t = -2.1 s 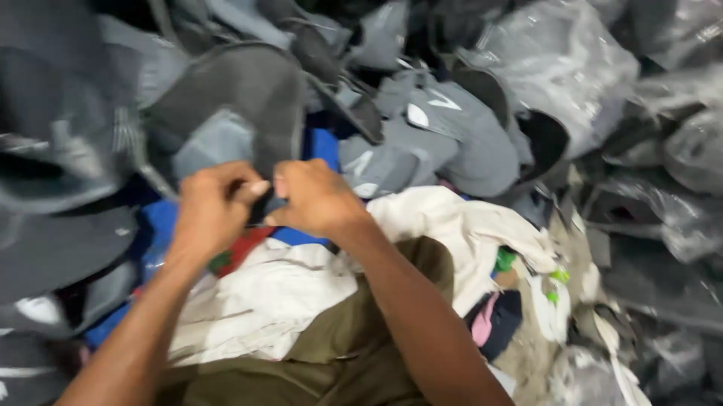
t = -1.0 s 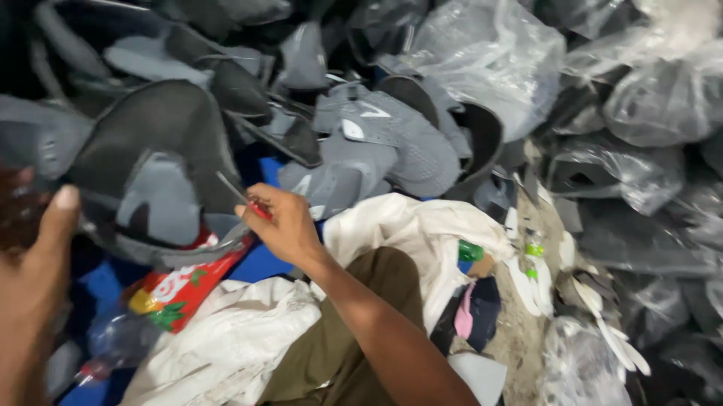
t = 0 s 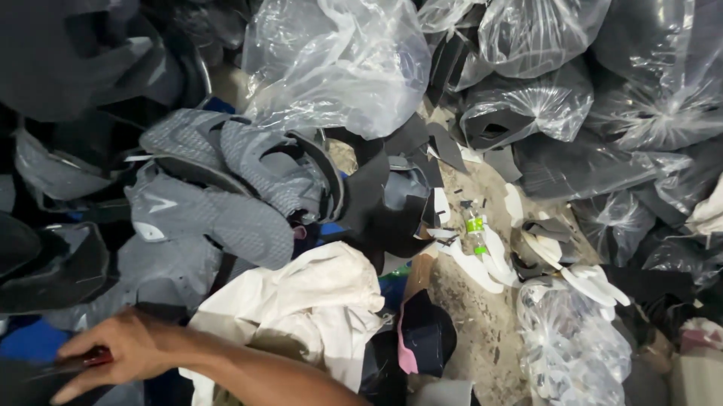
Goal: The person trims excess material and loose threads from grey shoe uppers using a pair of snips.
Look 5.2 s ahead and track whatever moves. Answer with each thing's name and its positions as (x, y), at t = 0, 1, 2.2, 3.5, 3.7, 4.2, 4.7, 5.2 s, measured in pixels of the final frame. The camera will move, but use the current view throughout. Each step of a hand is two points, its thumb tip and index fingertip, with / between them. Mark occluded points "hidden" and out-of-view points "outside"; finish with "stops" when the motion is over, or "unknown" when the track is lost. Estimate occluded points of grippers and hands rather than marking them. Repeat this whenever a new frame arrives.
grey shoe upper: (34, 386) (13, 239) outside hidden hidden hidden hidden hidden
red-handled thread snips: (81, 361) hidden hidden (106, 298) (106, 298) (87, 311) (82, 302) outside
left hand: (97, 244)/(91, 245) outside outside unknown
right hand: (67, 393)/(77, 375) (210, 233)/(163, 229) (163, 246)/(135, 240) (86, 333)/(77, 321) (90, 323)/(87, 329) (70, 332)/(72, 341) (62, 335)/(65, 328) outside

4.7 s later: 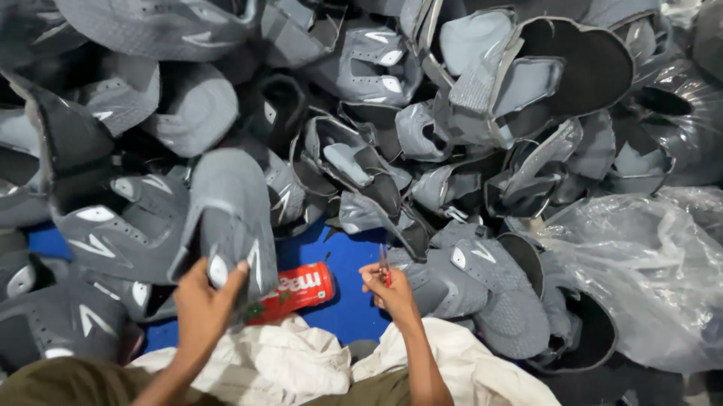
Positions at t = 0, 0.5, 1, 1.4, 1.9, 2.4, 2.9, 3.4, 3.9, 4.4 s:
grey shoe upper: (229, 226) (307, 268) (296, 274) (309, 270) (303, 262) (304, 264) (294, 265) (296, 270) (296, 271) (291, 274)
red-handled thread snips: (384, 268) (354, 245) (341, 272) (360, 276) (317, 248) (367, 262) (348, 266) (349, 259) (324, 262) (316, 260)
left hand: (248, 265)/(235, 274) (314, 327)/(296, 318) (290, 264)/(288, 224) (293, 261)/(304, 238) (292, 256)/(300, 218) (290, 256)/(295, 221) (286, 269)/(299, 251) (295, 267)/(291, 262) (288, 239)/(284, 243) (286, 240)/(282, 243)
right hand: (367, 274)/(364, 272) (322, 264)/(325, 262) (312, 277)/(321, 286) (345, 279)/(360, 270) (305, 255)/(323, 241) (343, 267)/(359, 256) (321, 281)/(334, 258) (326, 277)/(335, 255) (318, 270)/(330, 249) (310, 263)/(330, 250)

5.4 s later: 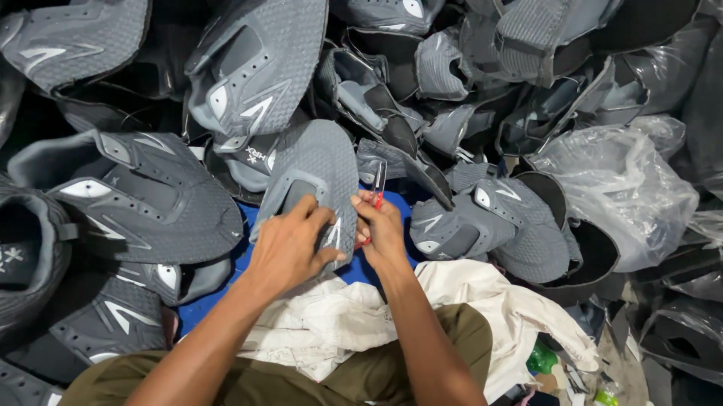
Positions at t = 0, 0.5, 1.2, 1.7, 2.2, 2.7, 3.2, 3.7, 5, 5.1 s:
grey shoe upper: (311, 194) (322, 195) (326, 191) (324, 193) (326, 197) (309, 204) (302, 204) (297, 210) stops
red-handled thread snips: (378, 189) (390, 184) (403, 181) (425, 185) (466, 188) (408, 194) (383, 199) (324, 186) (320, 218) (317, 217)
left hand: (342, 258)/(330, 223) (218, 154)/(214, 160) (310, 198)/(300, 171) (315, 198)/(311, 178) (311, 224)/(312, 198) (294, 232)/(306, 217) (313, 234)/(296, 208) (296, 206)/(290, 213) (297, 201)/(288, 205) (298, 201)/(289, 205)
right hand: (356, 198)/(354, 196) (368, 195)/(365, 192) (384, 191)/(379, 187) (405, 184)/(400, 192) (452, 176)/(441, 186) (386, 198)/(383, 208) (361, 199)/(360, 207) (301, 179)/(301, 180) (318, 230)/(331, 207) (316, 230)/(325, 208)

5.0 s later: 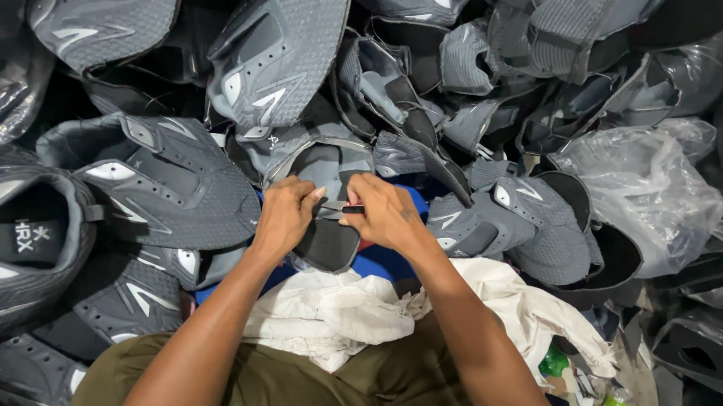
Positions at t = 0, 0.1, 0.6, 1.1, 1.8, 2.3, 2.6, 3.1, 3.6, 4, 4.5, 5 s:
grey shoe upper: (322, 203) (322, 202) (320, 201) (320, 203) (320, 217) (319, 222) (327, 216) (336, 217) (339, 219) (344, 220) (336, 210) (335, 209)
red-handled thread snips: (345, 209) (343, 207) (339, 210) (340, 215) (356, 227) (369, 219) (418, 213) (414, 200) (433, 195) (445, 191) (471, 229) (408, 207)
left hand: (321, 191)/(311, 195) (322, 191)/(312, 194) (322, 192)/(313, 194) (324, 192)/(310, 198) (306, 181)/(301, 194) (298, 205)/(258, 172) (280, 190)/(284, 142) (293, 188)/(300, 143) (297, 187)/(304, 142) (302, 185)/(308, 140) (296, 184)/(297, 137) (298, 187)/(301, 142)
right hand: (342, 220)/(357, 198) (341, 220)/(351, 198) (334, 221)/(347, 205) (333, 224)/(350, 209) (350, 240)/(361, 220) (355, 220)/(360, 226) (395, 214)/(390, 215) (411, 201)/(413, 221) (428, 197)/(420, 215) (420, 185)/(421, 180) (442, 210)/(442, 211) (378, 217)/(383, 219)

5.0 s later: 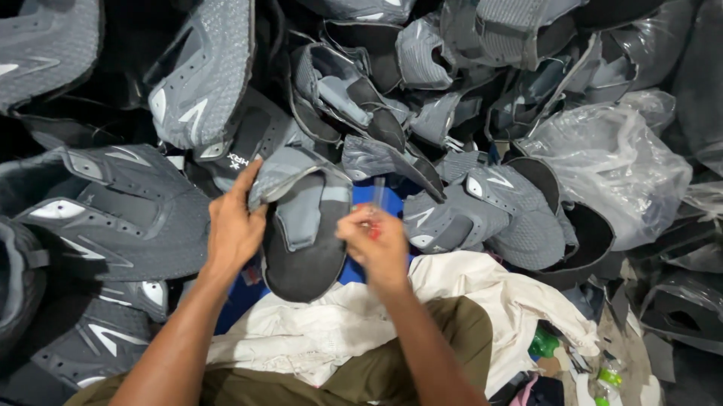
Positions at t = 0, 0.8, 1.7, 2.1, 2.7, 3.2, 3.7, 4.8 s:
grey shoe upper: (303, 223) (308, 226) (297, 244) (286, 255) (286, 253) (284, 257) (288, 264) (284, 267)
red-handled thread snips: (374, 214) (391, 185) (355, 191) (348, 168) (330, 226) (316, 221) (326, 229) (328, 257)
left hand: (261, 206)/(259, 160) (268, 209)/(266, 165) (332, 231)/(316, 185) (305, 215)/(304, 202) (287, 191)/(293, 197) (287, 197)/(292, 202) (293, 203)/(298, 211) (288, 201)/(291, 215)
right hand: (345, 227)/(350, 229) (362, 193)/(365, 178) (325, 198)/(325, 204) (322, 177)/(328, 183) (326, 235)/(333, 216) (317, 223)/(340, 215) (323, 232)/(348, 213) (329, 283)/(333, 243)

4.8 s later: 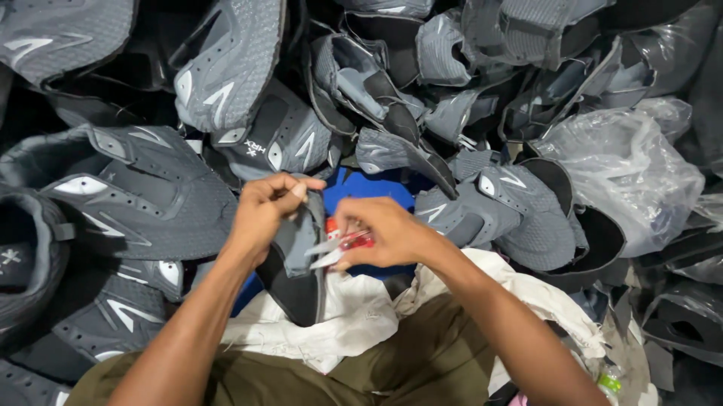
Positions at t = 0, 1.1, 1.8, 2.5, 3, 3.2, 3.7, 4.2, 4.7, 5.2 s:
grey shoe upper: (296, 254) (348, 190) (343, 187) (341, 181) (344, 180) (345, 184) (349, 167) (332, 210) (316, 203) (175, 65)
red-handled thread snips: (341, 246) (457, 201) (414, 205) (407, 218) (412, 199) (412, 203) (428, 210) (423, 212) (386, 214) (354, 212)
left hand: (303, 188)/(305, 202) (315, 203)/(319, 197) (305, 197)/(309, 194) (302, 192)/(308, 181) (301, 193)/(305, 178) (303, 194)/(308, 180) (313, 202)/(317, 195) (285, 165)/(296, 152) (288, 194)/(275, 171) (170, 99)/(164, 68)
right hand: (341, 271)/(348, 232) (445, 191)/(433, 198) (406, 207)/(405, 219) (422, 208)/(396, 221) (428, 183)/(403, 200) (436, 180)/(408, 201) (441, 198)/(411, 197) (396, 220)/(393, 200) (378, 224)/(375, 205) (336, 223)/(337, 223)

